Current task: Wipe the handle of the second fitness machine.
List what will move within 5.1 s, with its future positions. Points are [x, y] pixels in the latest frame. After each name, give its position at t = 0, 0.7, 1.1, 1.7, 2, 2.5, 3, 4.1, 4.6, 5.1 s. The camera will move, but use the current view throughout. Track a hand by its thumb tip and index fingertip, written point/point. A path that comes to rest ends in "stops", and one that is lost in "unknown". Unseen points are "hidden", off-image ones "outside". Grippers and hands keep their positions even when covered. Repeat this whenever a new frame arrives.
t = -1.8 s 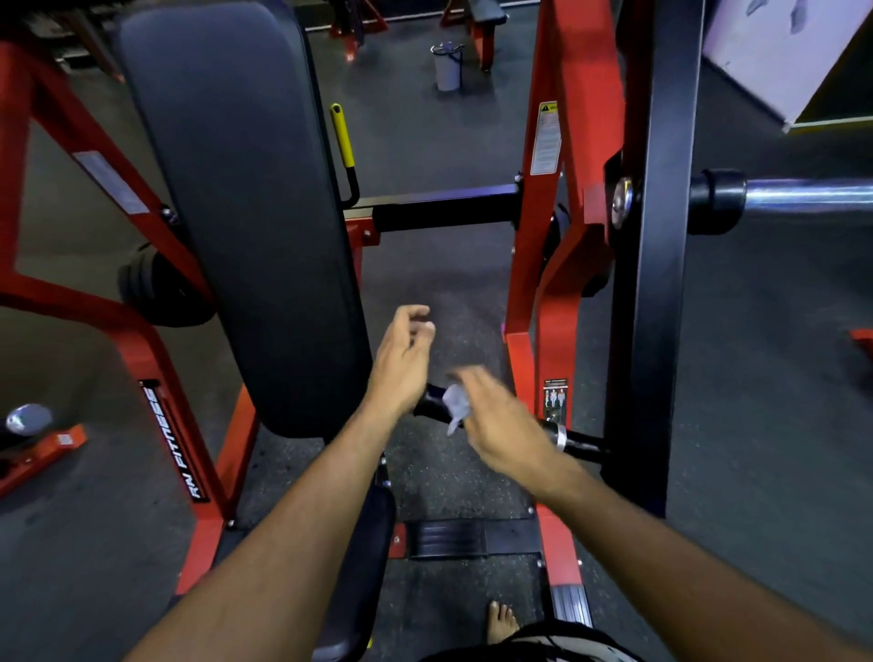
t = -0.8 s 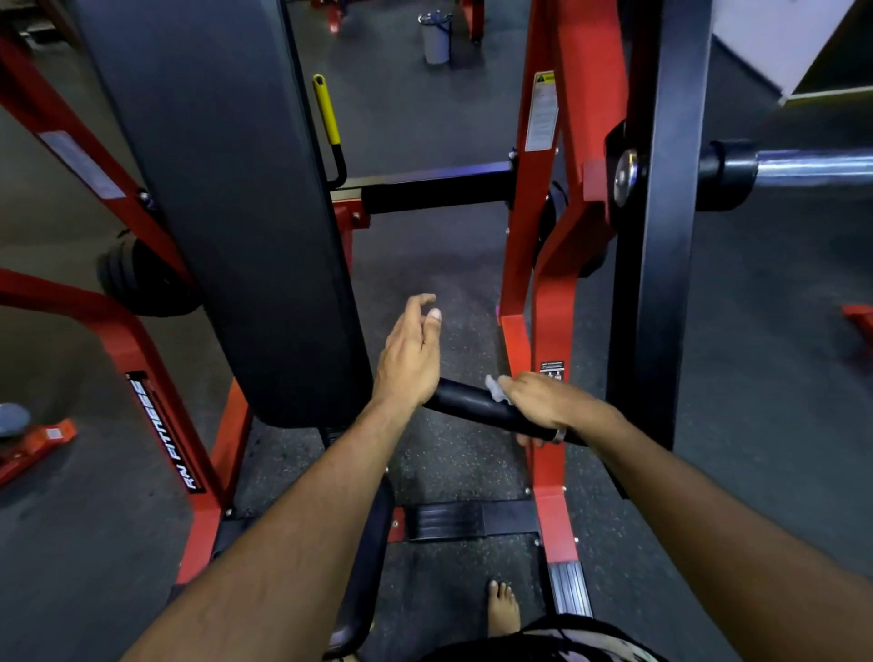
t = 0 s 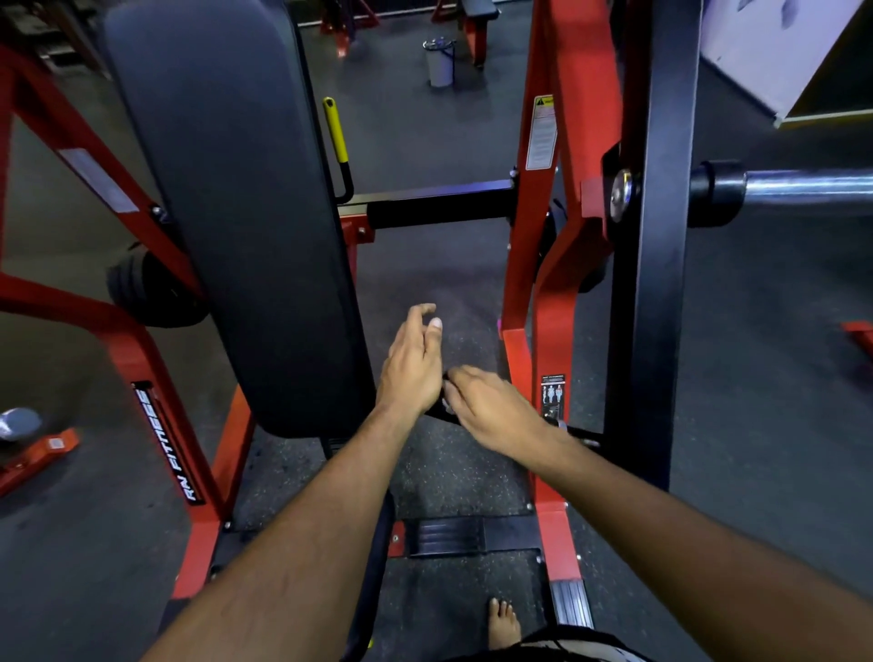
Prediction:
crumpled white wet wipe: [447, 404] [491, 402] [514, 401] [515, 403] [515, 404] [516, 405] hidden hidden [482, 395] [549, 403]
left hand: [435, 318]/[437, 310] [425, 312]/[428, 300] [428, 313]/[432, 301] [421, 307]/[417, 292] [427, 314]/[422, 291] [429, 310]/[426, 290] [395, 305]/[397, 293] [474, 331]/[483, 318] [480, 342]/[497, 325] [480, 351]/[505, 342]
right hand: [444, 383]/[452, 395] [426, 382]/[424, 416] [517, 398]/[525, 436] [410, 359]/[407, 397] [428, 375]/[428, 409] [528, 404]/[529, 409] [402, 347]/[418, 416] [516, 412]/[516, 408] [440, 406]/[458, 380] [529, 455]/[555, 409]

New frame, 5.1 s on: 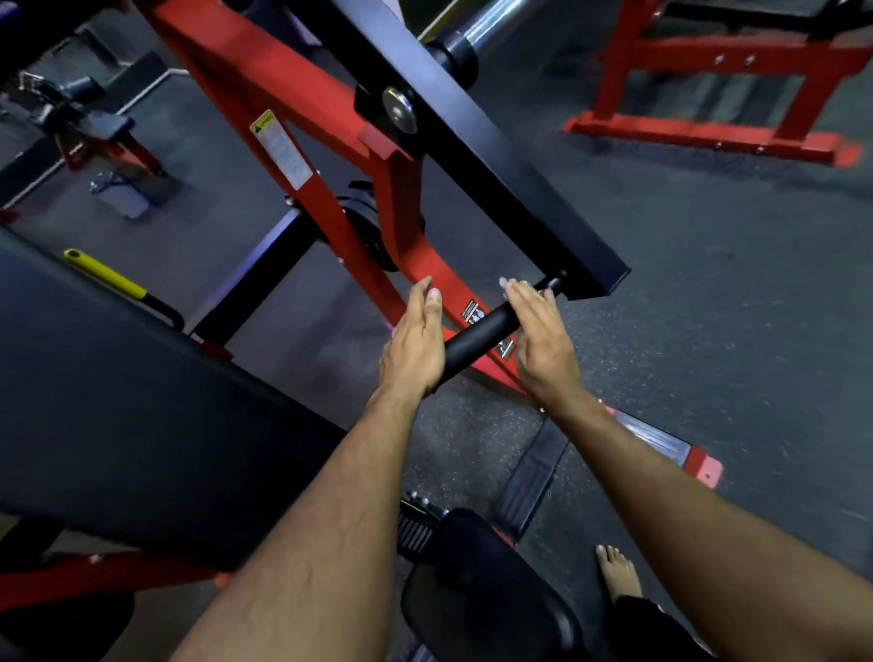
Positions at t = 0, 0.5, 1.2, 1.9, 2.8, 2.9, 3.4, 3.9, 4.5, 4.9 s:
crumpled white wet wipe: [505, 284] [515, 360] [514, 284] [517, 330] hidden hidden hidden hidden hidden hidden
left hand: [433, 288]/[436, 276] [438, 290]/[451, 280] [441, 291]/[453, 283] [442, 289]/[452, 282] [439, 293]/[446, 274] [440, 292]/[446, 272] [442, 292]/[447, 271] [438, 292]/[444, 270] [412, 288]/[412, 262] [379, 287]/[370, 264]
right hand: [531, 328]/[512, 284] [514, 371]/[526, 335] [535, 312]/[524, 290] [538, 315]/[522, 313] [497, 347]/[454, 343] [526, 335]/[470, 327] [558, 309]/[506, 297] [461, 367]/[425, 364] [508, 300]/[490, 294] [430, 335]/[421, 336]

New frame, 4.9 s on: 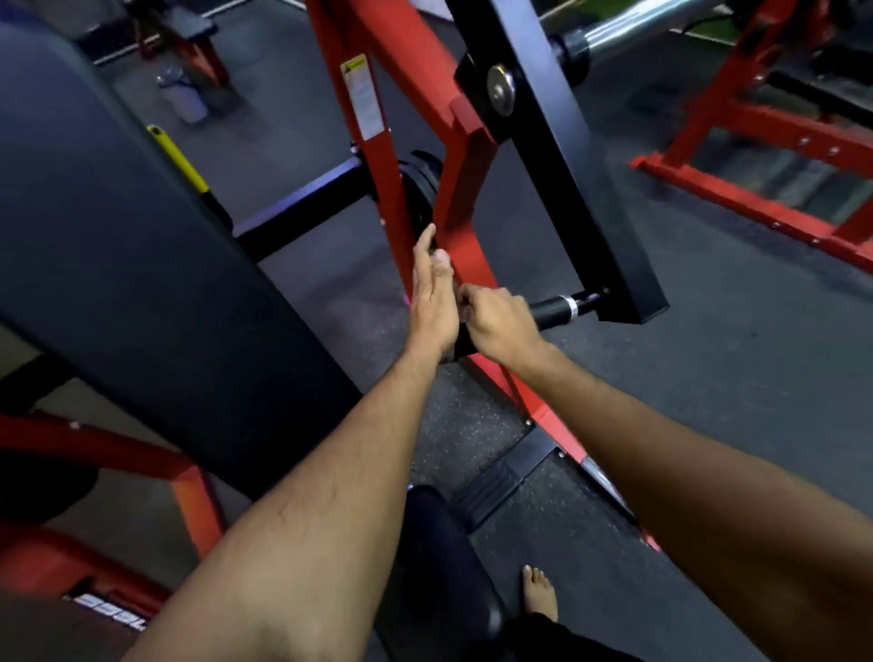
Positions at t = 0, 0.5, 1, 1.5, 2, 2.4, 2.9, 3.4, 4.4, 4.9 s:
crumpled white wet wipe: hidden [400, 408] [259, 613] outside outside outside outside outside outside outside
left hand: [438, 247]/[433, 224] [369, 347]/[402, 345] [227, 634]/[237, 615] outside outside outside outside outside outside outside
right hand: [466, 309]/[457, 307] [412, 390]/[384, 374] [238, 630]/[237, 598] outside outside outside outside outside outside outside

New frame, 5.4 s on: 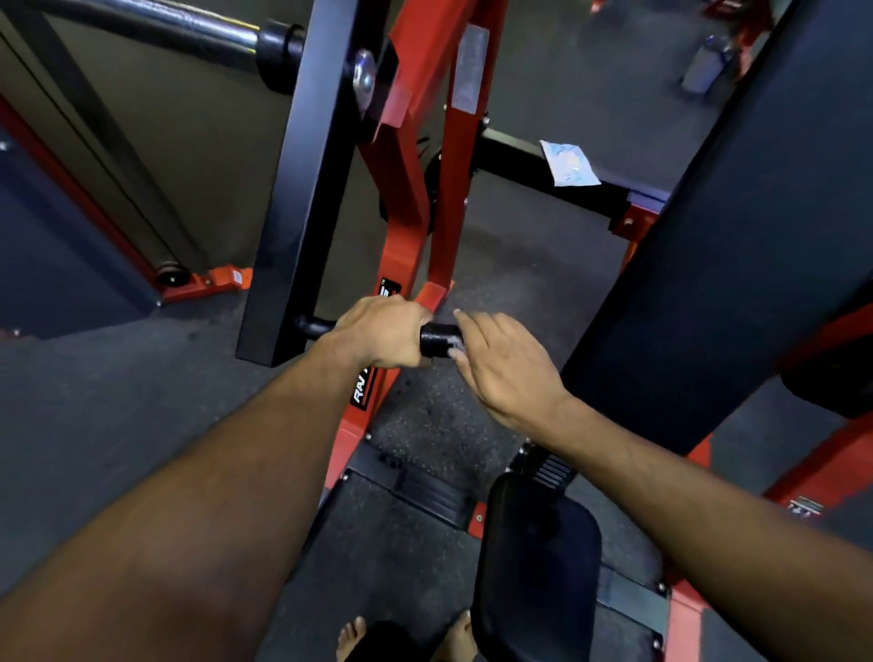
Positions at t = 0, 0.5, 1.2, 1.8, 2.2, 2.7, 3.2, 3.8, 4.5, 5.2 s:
crumpled white wet wipe: [456, 344] [462, 352] [470, 362] hidden hidden hidden hidden [476, 312] [462, 323] [450, 326]
right hand: [456, 346]/[466, 323] [459, 326]/[466, 332] [434, 312]/[461, 371] [448, 365]/[467, 321] [428, 299]/[456, 348] [440, 343]/[457, 321] [430, 309]/[460, 333] [455, 368]/[465, 320] [484, 330]/[456, 322] [468, 332]/[450, 325]

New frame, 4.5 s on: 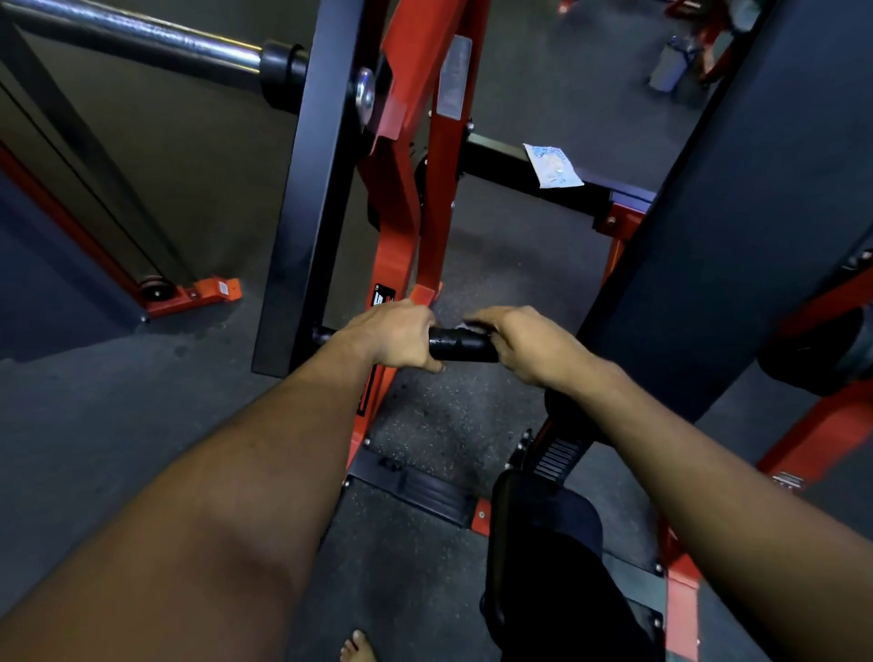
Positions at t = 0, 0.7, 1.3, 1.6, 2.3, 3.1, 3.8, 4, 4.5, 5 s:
crumpled white wet wipe: [472, 328] [460, 331] [484, 326] [510, 366] [476, 321] [460, 335] [426, 344] [455, 351] [357, 351] [447, 355]
left hand: [440, 369]/[422, 351] [438, 369]/[422, 352] [438, 369]/[423, 353] [440, 370]/[424, 354] [439, 370]/[420, 352] [448, 372]/[433, 326] [338, 287]/[318, 246] [338, 287]/[318, 247] [327, 284]/[318, 245] [324, 288]/[320, 248]
right hand: [494, 333]/[466, 327] [478, 335]/[460, 329] [498, 322]/[484, 323] [498, 355]/[484, 337] [499, 333]/[489, 327] [468, 355]/[470, 350] [430, 352]/[427, 350] [454, 350]/[454, 353] [360, 350]/[362, 349] [450, 350]/[445, 353]

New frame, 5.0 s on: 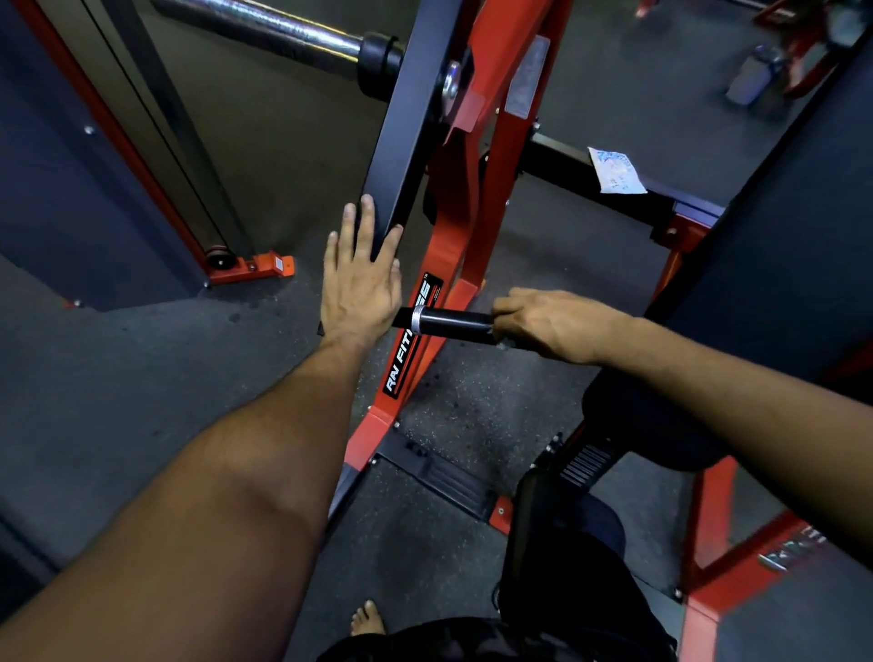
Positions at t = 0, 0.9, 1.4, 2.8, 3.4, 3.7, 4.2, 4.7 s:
crumpled white wet wipe: [502, 338] [415, 326] [524, 341] [554, 316] [553, 363] [545, 361] [529, 355] [528, 358]
left hand: [392, 265]/[392, 227] [400, 286]/[398, 269] [397, 289]/[398, 276] [431, 287]/[451, 246] [437, 285]/[455, 256] [436, 286]/[455, 261] [439, 288]/[457, 266] [467, 291]/[470, 304]
right hand: [506, 334]/[500, 337] [414, 325]/[419, 325] [531, 334]/[524, 335] [556, 324]/[543, 319] [547, 360]/[549, 346] [543, 352]/[547, 347] [514, 353]/[519, 343] [529, 355]/[539, 343]

